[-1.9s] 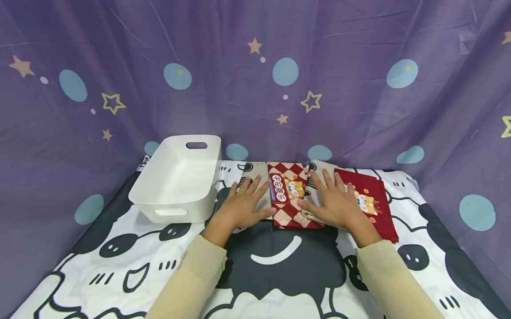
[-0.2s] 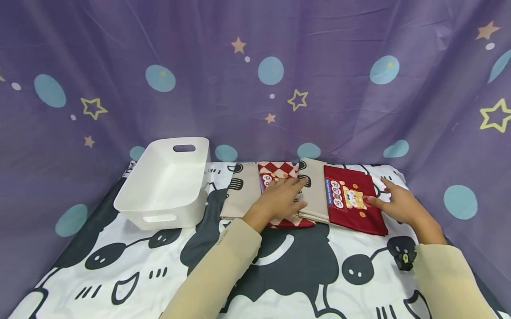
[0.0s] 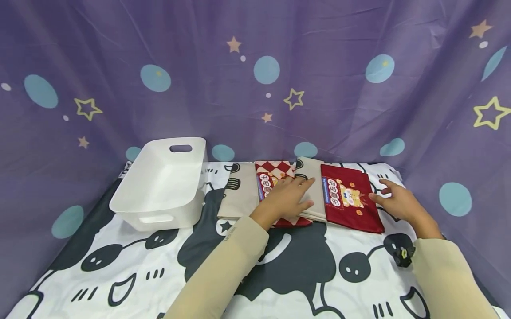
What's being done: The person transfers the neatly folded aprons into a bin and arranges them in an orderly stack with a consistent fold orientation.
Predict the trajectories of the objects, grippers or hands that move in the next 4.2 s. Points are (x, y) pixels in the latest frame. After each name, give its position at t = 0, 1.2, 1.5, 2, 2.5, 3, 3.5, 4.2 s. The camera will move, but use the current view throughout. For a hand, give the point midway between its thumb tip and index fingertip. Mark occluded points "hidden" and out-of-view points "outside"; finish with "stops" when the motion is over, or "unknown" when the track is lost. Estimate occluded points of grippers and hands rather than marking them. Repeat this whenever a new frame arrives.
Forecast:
left hand: (308, 192) (323, 189) (321, 189) (324, 196) (324, 197) (324, 197) (324, 196) (320, 190)
right hand: (368, 189) (367, 193) (367, 193) (365, 196) (361, 200) (361, 198) (361, 195) (359, 194)

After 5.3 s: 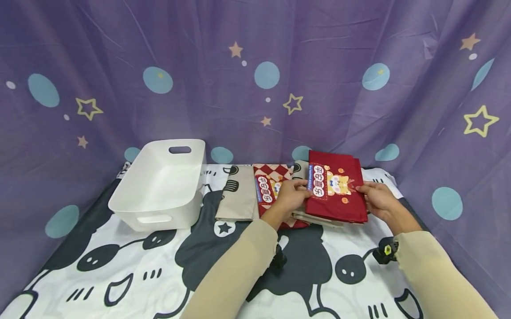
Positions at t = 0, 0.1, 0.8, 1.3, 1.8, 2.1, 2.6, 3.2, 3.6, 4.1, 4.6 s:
red folded apron with cartoon print: (336, 186) (335, 186) (321, 182) (309, 181) (302, 180) (297, 181) (287, 183) (274, 185) (269, 185) (263, 180) (256, 174)
left hand: (306, 187) (304, 187) (290, 184) (278, 184) (270, 185) (266, 185) (255, 188) (243, 192) (237, 193) (231, 188) (223, 182)
right hand: (348, 186) (346, 185) (333, 180) (324, 179) (316, 180) (312, 179) (302, 182) (291, 184) (285, 183) (280, 178) (273, 171)

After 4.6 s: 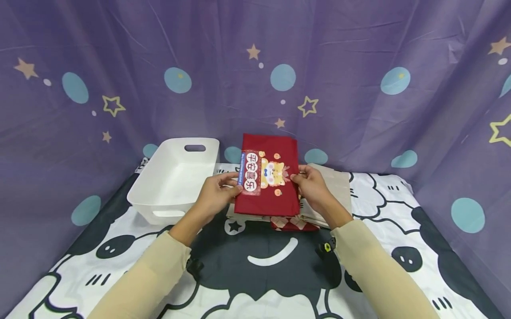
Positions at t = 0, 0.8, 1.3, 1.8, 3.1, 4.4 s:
red folded apron with cartoon print: (268, 175) (252, 167) (239, 166) (225, 166) (191, 163) (186, 185)
left hand: (235, 181) (218, 174) (204, 173) (192, 171) (158, 167) (141, 169)
right hand: (286, 172) (269, 165) (256, 163) (243, 162) (216, 155) (210, 153)

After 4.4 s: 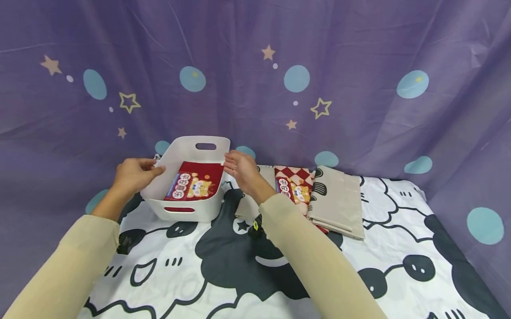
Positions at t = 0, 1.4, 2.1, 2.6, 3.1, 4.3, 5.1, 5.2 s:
left hand: (154, 165) (177, 164) (188, 165) (196, 167) (196, 167) (223, 166) (254, 174) (258, 175)
right hand: (222, 152) (247, 155) (273, 166) (297, 165) (321, 169) (366, 174) (362, 187) (361, 187)

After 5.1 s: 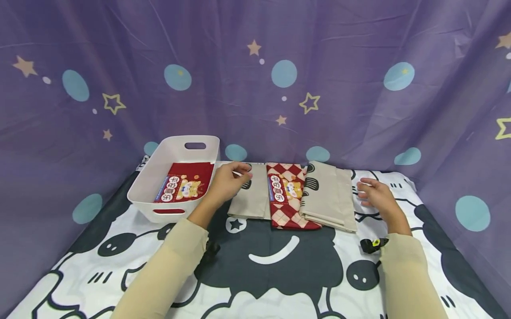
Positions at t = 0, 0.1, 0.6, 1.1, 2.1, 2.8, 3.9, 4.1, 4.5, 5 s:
left hand: (245, 172) (249, 173) (260, 179) (270, 182) (300, 189) (302, 193) (305, 194) (306, 194) (305, 192) (304, 190)
right hand: (353, 181) (352, 181) (346, 187) (344, 188) (343, 189) (340, 191) (339, 195) (340, 195) (339, 192) (338, 188)

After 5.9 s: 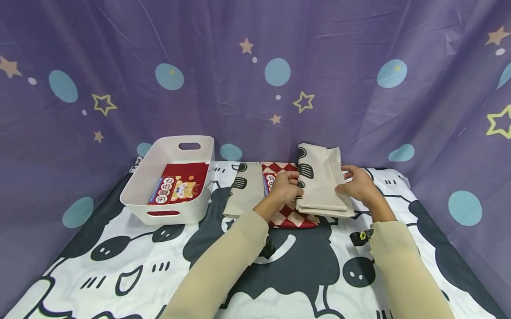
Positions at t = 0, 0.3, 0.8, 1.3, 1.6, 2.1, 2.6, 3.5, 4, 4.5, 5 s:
beige folded apron with utensil print: (322, 181) (318, 180) (311, 179) (301, 178) (295, 178) (287, 178) (278, 176) (257, 170) (244, 163) (227, 155) (208, 157)
left hand: (297, 184) (293, 183) (285, 183) (276, 183) (270, 183) (262, 184) (252, 183) (230, 177) (216, 171) (197, 164) (178, 164)
right hand: (332, 178) (329, 177) (322, 176) (313, 176) (306, 175) (299, 175) (289, 173) (268, 165) (257, 157) (242, 151) (224, 152)

